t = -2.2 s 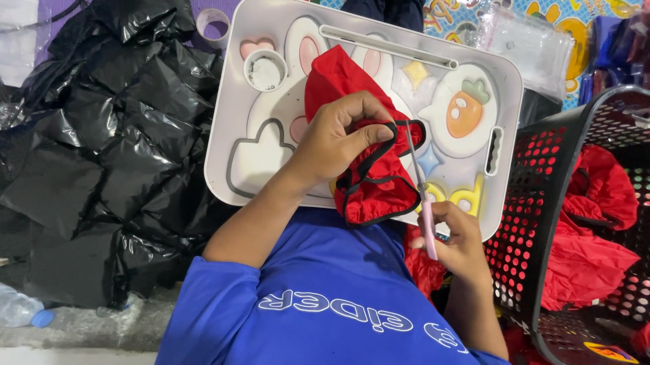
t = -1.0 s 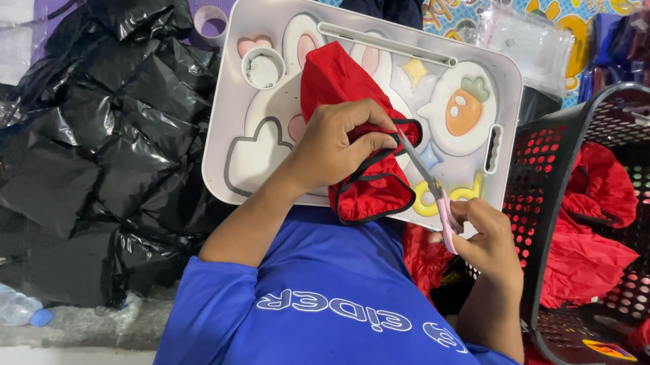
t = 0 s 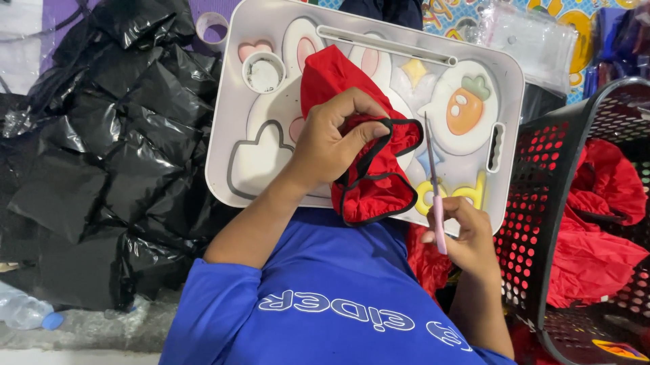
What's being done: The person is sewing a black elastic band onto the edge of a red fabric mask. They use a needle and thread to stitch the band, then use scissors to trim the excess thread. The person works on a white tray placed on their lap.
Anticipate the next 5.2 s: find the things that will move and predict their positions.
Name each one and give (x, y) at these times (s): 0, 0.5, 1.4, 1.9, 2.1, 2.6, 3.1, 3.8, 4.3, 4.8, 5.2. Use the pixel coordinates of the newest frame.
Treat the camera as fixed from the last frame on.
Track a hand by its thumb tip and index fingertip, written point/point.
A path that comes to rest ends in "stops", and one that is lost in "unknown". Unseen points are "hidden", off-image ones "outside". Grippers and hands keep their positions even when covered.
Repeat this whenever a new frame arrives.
red fabric piece with black trim: (371, 150) (376, 150) (375, 149) (373, 149) (373, 149) (368, 149) (367, 148) (376, 149) (376, 149) (399, 133) (397, 108)
pink-handled scissors: (435, 188) (409, 193) (432, 185) (443, 188) (445, 187) (447, 189) (473, 172) (456, 157) (451, 158) hidden hidden
left hand: (387, 128)/(386, 117) (388, 120)/(386, 111) (389, 120)/(386, 112) (397, 132)/(394, 124) (393, 139)/(391, 130) (392, 141)/(389, 133) (387, 134)/(383, 125) (376, 114)/(384, 98) (381, 118)/(395, 102) (417, 85)/(433, 54) (381, 49)/(400, 36)
right hand: (416, 234)/(430, 214) (401, 248)/(400, 220) (411, 236)/(420, 207) (451, 229)/(453, 212) (444, 234)/(461, 209) (448, 228)/(463, 210) (464, 216)/(472, 198) (460, 192)/(469, 191) (457, 194)/(469, 182) (425, 98)/(440, 86) (442, 61)/(448, 56)

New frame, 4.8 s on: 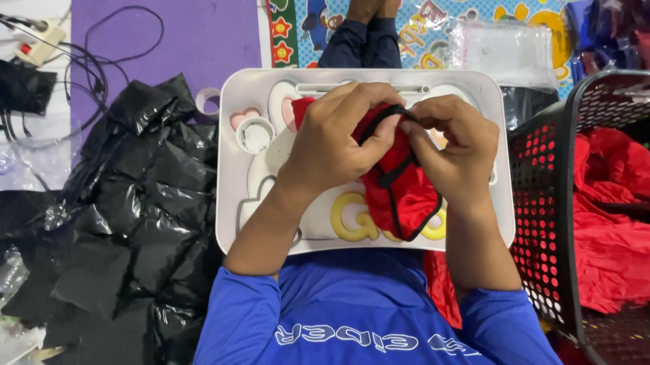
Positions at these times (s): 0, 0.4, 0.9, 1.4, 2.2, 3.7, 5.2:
red fabric piece with black trim: (391, 162) (385, 142) (379, 136) (380, 136) (379, 129) (383, 129) (362, 125)
pink-handled scissors: hidden hidden hidden hidden (488, 174) (488, 174) (457, 172)
left hand: (393, 122)/(395, 98) (358, 102)/(370, 90) (363, 94)/(369, 96) (359, 90)/(370, 95) (375, 97)/(370, 91) (379, 96)/(374, 95) (367, 85)/(366, 60)
right hand: (408, 129)/(417, 117) (414, 98)/(418, 93) (402, 92)/(395, 85) (395, 103)/(389, 97) (396, 85)/(397, 83) (417, 84)/(411, 91) (466, 214)/(479, 196)

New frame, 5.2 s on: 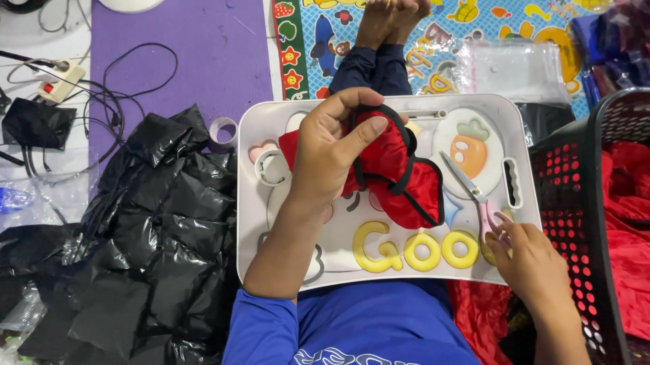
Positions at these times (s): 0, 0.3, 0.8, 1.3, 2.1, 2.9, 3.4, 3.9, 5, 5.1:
red fabric piece with black trim: (378, 164) (383, 165) (392, 169) (388, 170) (385, 174) (386, 176) (385, 177) (383, 177) (388, 179) (387, 181)
pink-handled scissors: (478, 198) (482, 197) (477, 198) (450, 185) (456, 184) (453, 188) (467, 187) (463, 183) (473, 189) (475, 190)
left hand: (381, 125)/(379, 102) (386, 129)/(382, 105) (401, 139)/(400, 115) (406, 141)/(403, 117) (401, 141)/(398, 118) (402, 145)/(400, 121) (398, 144)/(392, 107) (399, 147)/(392, 106) (401, 155)/(407, 129) (398, 153)/(405, 136)
right hand: (490, 241)/(503, 222) (490, 238)/(500, 225) (460, 248)/(471, 220) (451, 227)/(464, 208) (470, 215)/(470, 208) (465, 224)/(465, 214) (459, 235)/(479, 213) (479, 218)/(482, 209) (490, 220)/(493, 217) (490, 219)/(497, 216)

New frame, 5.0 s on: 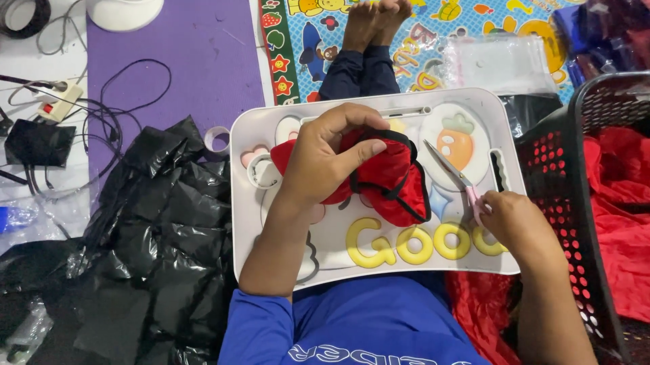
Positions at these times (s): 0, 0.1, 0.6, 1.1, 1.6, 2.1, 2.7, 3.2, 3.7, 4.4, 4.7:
red fabric piece with black trim: (372, 174) (370, 176) (367, 175) (359, 157) (352, 155) (355, 147) (365, 149) (372, 170) (368, 167) (375, 152) (376, 146)
pink-handled scissors: (466, 185) (467, 185) (452, 176) (452, 176) hidden hidden hidden hidden hidden hidden hidden
left hand: (383, 150)/(386, 126) (380, 149)/(384, 132) (369, 152)/(375, 135) (320, 123)/(335, 144) (306, 136)/(320, 160) (320, 132)/(310, 150) (341, 133)/(345, 121) (331, 141)/(334, 152) (331, 152)/(336, 138) (315, 140)/(307, 145) (311, 134)/(302, 149)
right hand: (484, 213)/(487, 210) (484, 213)/(491, 209) (439, 169)/(455, 144) (415, 124)/(410, 140) (416, 120)/(414, 137) (421, 115)/(440, 131) (417, 108)/(425, 107) (438, 108)/(433, 107) (422, 121)/(422, 108) (441, 113)/(451, 134) (464, 108)/(472, 132)

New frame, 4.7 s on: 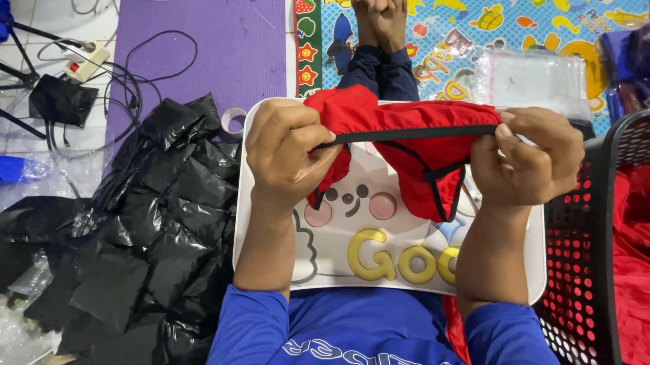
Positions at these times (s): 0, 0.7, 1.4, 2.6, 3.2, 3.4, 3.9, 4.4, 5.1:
red fabric piece with black trim: (402, 144) (400, 148) (397, 157) (405, 177) (404, 163) (409, 158) (402, 172) (405, 170) (409, 170)
left hand: (338, 124)/(328, 138) (347, 124)/(353, 109) (323, 116)/(335, 123) (387, 150)/(390, 139) (354, 135)/(346, 153) (354, 135)/(346, 153) (373, 150)/(364, 161) (368, 145)/(361, 162) (368, 137)/(374, 127)
right hand: (500, 116)/(505, 142) (474, 115)/(480, 135) (473, 117)/(475, 114) (428, 125)/(436, 140) (487, 124)/(487, 147) (493, 116)/(500, 142) (405, 160)/(438, 145) (455, 132)/(466, 159) (452, 129)/(451, 118)

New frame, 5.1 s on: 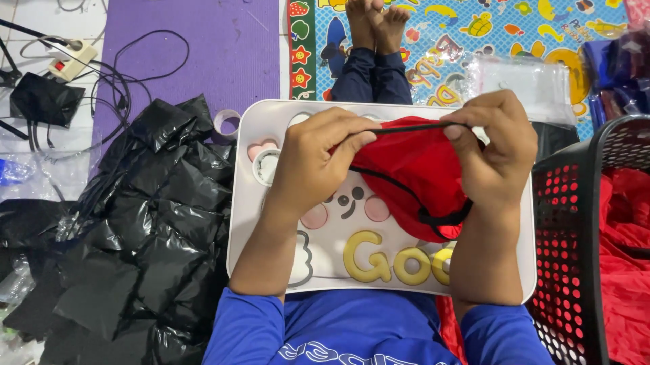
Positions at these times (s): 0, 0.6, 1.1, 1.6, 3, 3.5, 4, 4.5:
left hand: (369, 137)/(375, 128) (354, 151)/(364, 147) (386, 165)/(404, 151) (381, 143)/(371, 154) (358, 132)/(359, 119) (308, 118)/(320, 127) (327, 121)/(338, 130) (390, 149)/(395, 137)
right hand: (449, 131)/(449, 121) (472, 124)/(465, 122) (390, 170)/(410, 142) (471, 126)/(478, 147) (467, 124)/(472, 127) (478, 115)/(482, 109) (475, 118)/(475, 121) (414, 149)/(440, 106)

